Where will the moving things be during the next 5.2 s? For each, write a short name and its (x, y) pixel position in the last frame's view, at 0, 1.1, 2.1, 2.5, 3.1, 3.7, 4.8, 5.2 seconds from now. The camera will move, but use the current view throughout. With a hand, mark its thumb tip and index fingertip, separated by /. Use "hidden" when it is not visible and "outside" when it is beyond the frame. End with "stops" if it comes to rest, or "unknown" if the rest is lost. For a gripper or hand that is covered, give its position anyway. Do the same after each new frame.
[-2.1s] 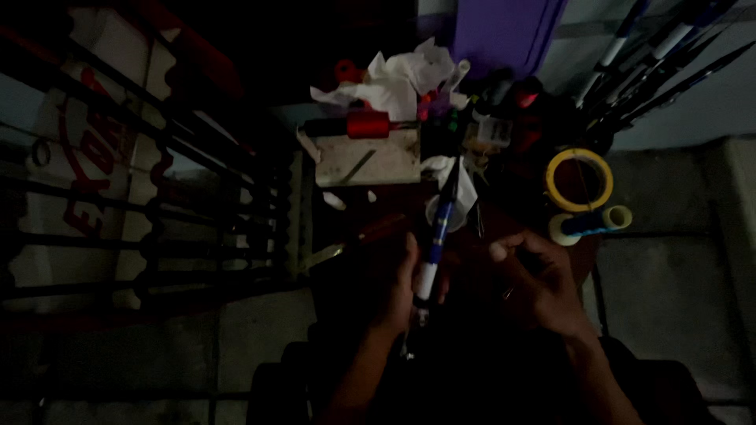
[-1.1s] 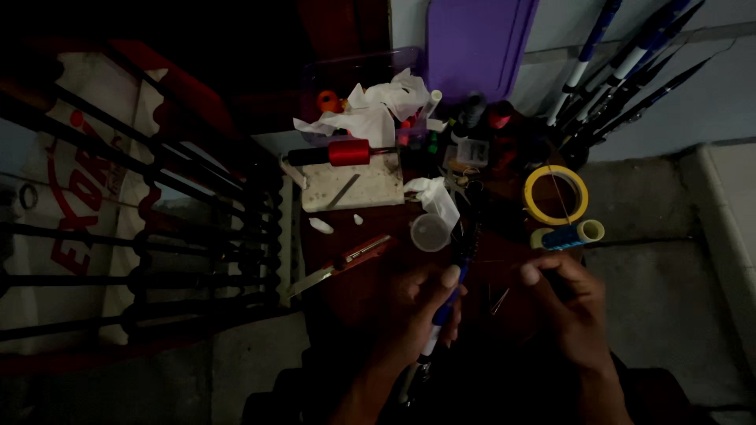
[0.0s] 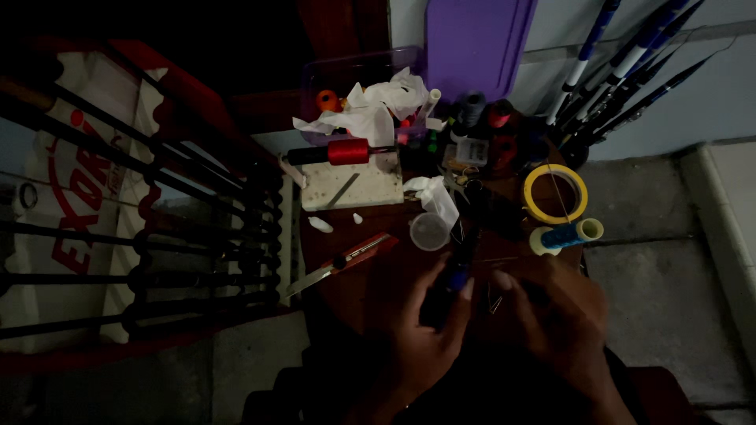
blue and white telescopic fishing rod: (439, 309) (444, 317) (448, 316) (452, 320) (447, 319) (444, 319) (434, 294) (429, 277)
left hand: (468, 287)/(450, 262) (470, 292)/(478, 294) (474, 293)/(452, 270) (478, 294)/(462, 270) (475, 296)/(459, 268) (474, 301)/(459, 272) (474, 277)/(446, 245) (457, 253)/(441, 231)
right hand: (504, 277)/(505, 269) (503, 294)/(499, 285) (491, 285)/(493, 278) (488, 288)/(491, 279) (500, 295)/(497, 283) (504, 291)/(510, 293) (477, 304)/(472, 292) (467, 283)/(461, 272)

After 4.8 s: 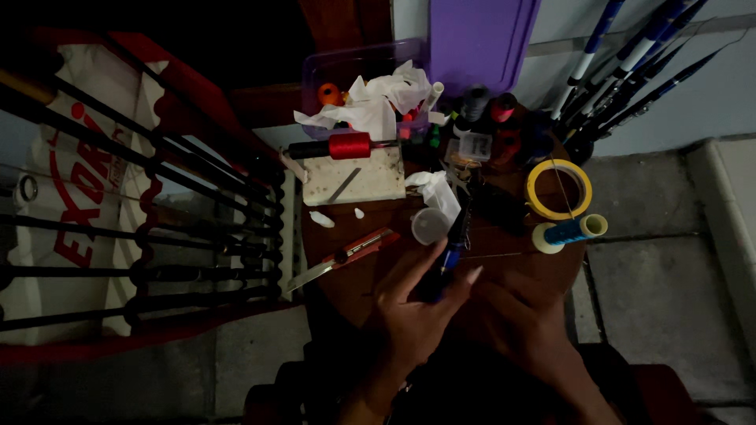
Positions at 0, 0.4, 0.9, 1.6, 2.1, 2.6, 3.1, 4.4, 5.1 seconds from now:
blue and white telescopic fishing rod: (435, 289) (430, 272) (423, 236) (424, 235) (420, 237) (417, 238) (414, 237) (408, 250) (409, 244)
left hand: (475, 272)/(447, 239) (458, 248)/(442, 225) (447, 210)/(438, 183) (446, 214)/(437, 189) (445, 216)/(434, 192) (441, 216)/(427, 191) (435, 216)/(422, 190) (429, 226)/(417, 203) (429, 225)/(417, 201)
right hand: (478, 299)/(473, 287) (468, 278)/(462, 267) (498, 229)/(502, 205) (524, 214)/(518, 190) (520, 202)/(516, 190) (522, 207)/(521, 197) (510, 209)/(505, 193) (697, 386)/(690, 381) (572, 156)/(582, 160)

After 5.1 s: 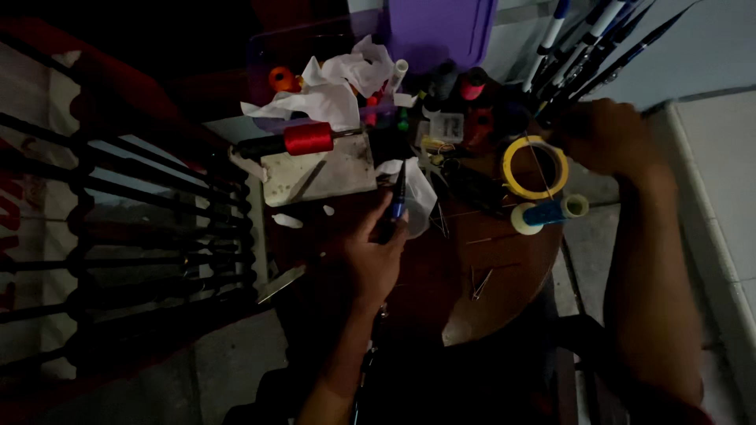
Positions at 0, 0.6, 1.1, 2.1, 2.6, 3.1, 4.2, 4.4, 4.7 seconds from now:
blue and white telescopic fishing rod: (385, 242) (381, 243) (380, 244) (380, 244) (381, 247) (395, 256) (381, 243) (375, 241) (378, 248)
thin rod tip stick: (540, 169) (542, 173) (517, 191) (444, 243) (432, 232) (428, 228) (442, 241) (424, 257) (411, 246)
left hand: (405, 219)/(390, 194) (399, 220)/(385, 194) (398, 223)/(383, 195) (398, 222)/(384, 197) (401, 224)/(388, 199) (418, 233)/(404, 209) (404, 218)/(390, 196) (395, 214)/(380, 192) (400, 228)/(384, 202)
right hand: (549, 134)/(558, 136) (536, 157)/(552, 162) (601, 117)/(599, 122) (452, 244)/(452, 238) (461, 254)/(466, 258) (465, 246)/(466, 240) (492, 264)/(478, 251) (475, 288)/(466, 266) (438, 282)/(435, 258)

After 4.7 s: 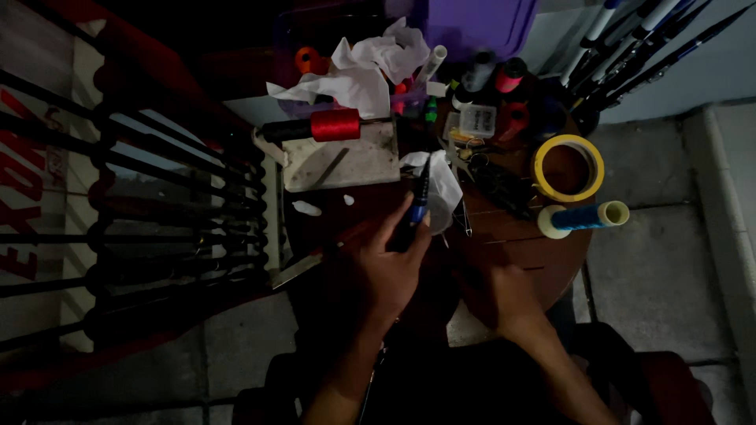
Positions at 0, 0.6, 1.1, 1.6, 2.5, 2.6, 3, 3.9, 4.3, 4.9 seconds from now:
blue and white telescopic fishing rod: (403, 246) (419, 258) (414, 256) (426, 263) (431, 252) (433, 252) (433, 252) stops
thin rod tip stick: (450, 251) (352, 236) (366, 247) stops
small thread snips: (498, 288) (498, 288) (503, 286) (507, 283) (494, 208) (489, 207) (493, 207) (492, 203) (494, 201) hidden
left hand: (427, 226)/(412, 198) (447, 232)/(436, 204) (438, 229)/(427, 204) (451, 240)/(442, 213) (462, 238)/(450, 207) (464, 239)/(450, 206) (465, 239)/(454, 208) (464, 236)/(453, 208) (461, 236)/(450, 207) (454, 232)/(432, 202)
right hand: (460, 282)/(457, 257) (423, 277)/(427, 272) (454, 298)/(462, 291) (496, 289)/(505, 269) (496, 223)/(467, 172) (497, 223)/(462, 176) (493, 232)/(460, 187) (512, 228)/(461, 195) (522, 216)/(463, 194) (527, 260)/(530, 224)

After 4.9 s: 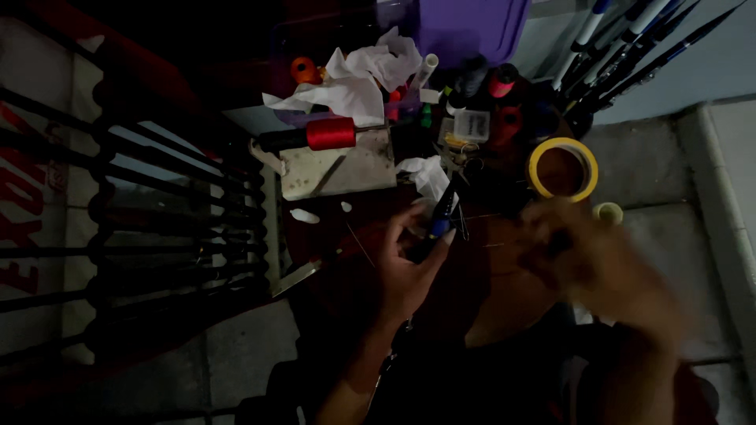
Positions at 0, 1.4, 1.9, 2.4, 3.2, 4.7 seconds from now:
blue and white telescopic fishing rod: (423, 255) (416, 258) (420, 254) (411, 253) (408, 254) (407, 267)
left hand: (449, 236)/(426, 206) (441, 240)/(428, 211) (443, 226)/(428, 197) (434, 224)/(418, 197) (429, 228)/(414, 200) (424, 234)/(422, 229)
right hand: (521, 262)/(523, 226) (509, 235)/(512, 248) (479, 195)/(466, 163) (505, 226)/(497, 227) (513, 227)/(510, 230) (525, 234)/(523, 237)

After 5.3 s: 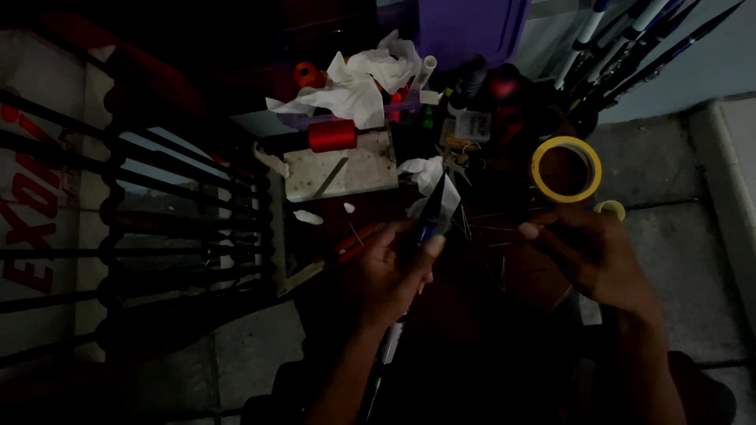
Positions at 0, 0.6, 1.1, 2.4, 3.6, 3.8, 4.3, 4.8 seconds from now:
blue and white telescopic fishing rod: (411, 274) (414, 274) (420, 276) (425, 281) (427, 284) (424, 282) stops
left hand: (434, 240)/(432, 232) (433, 239)/(436, 237) (427, 238)/(444, 234) (439, 245)/(452, 235) (451, 253)/(444, 245) (442, 247)/(446, 244) (447, 251)/(430, 239) (436, 244)/(434, 241)
right hand: (528, 232)/(524, 229) (522, 237)/(518, 240) (523, 237)/(517, 237) (522, 240)/(515, 240) (519, 247)/(512, 249) (522, 241)/(515, 241) (527, 238)/(522, 239) (525, 239)/(521, 243)

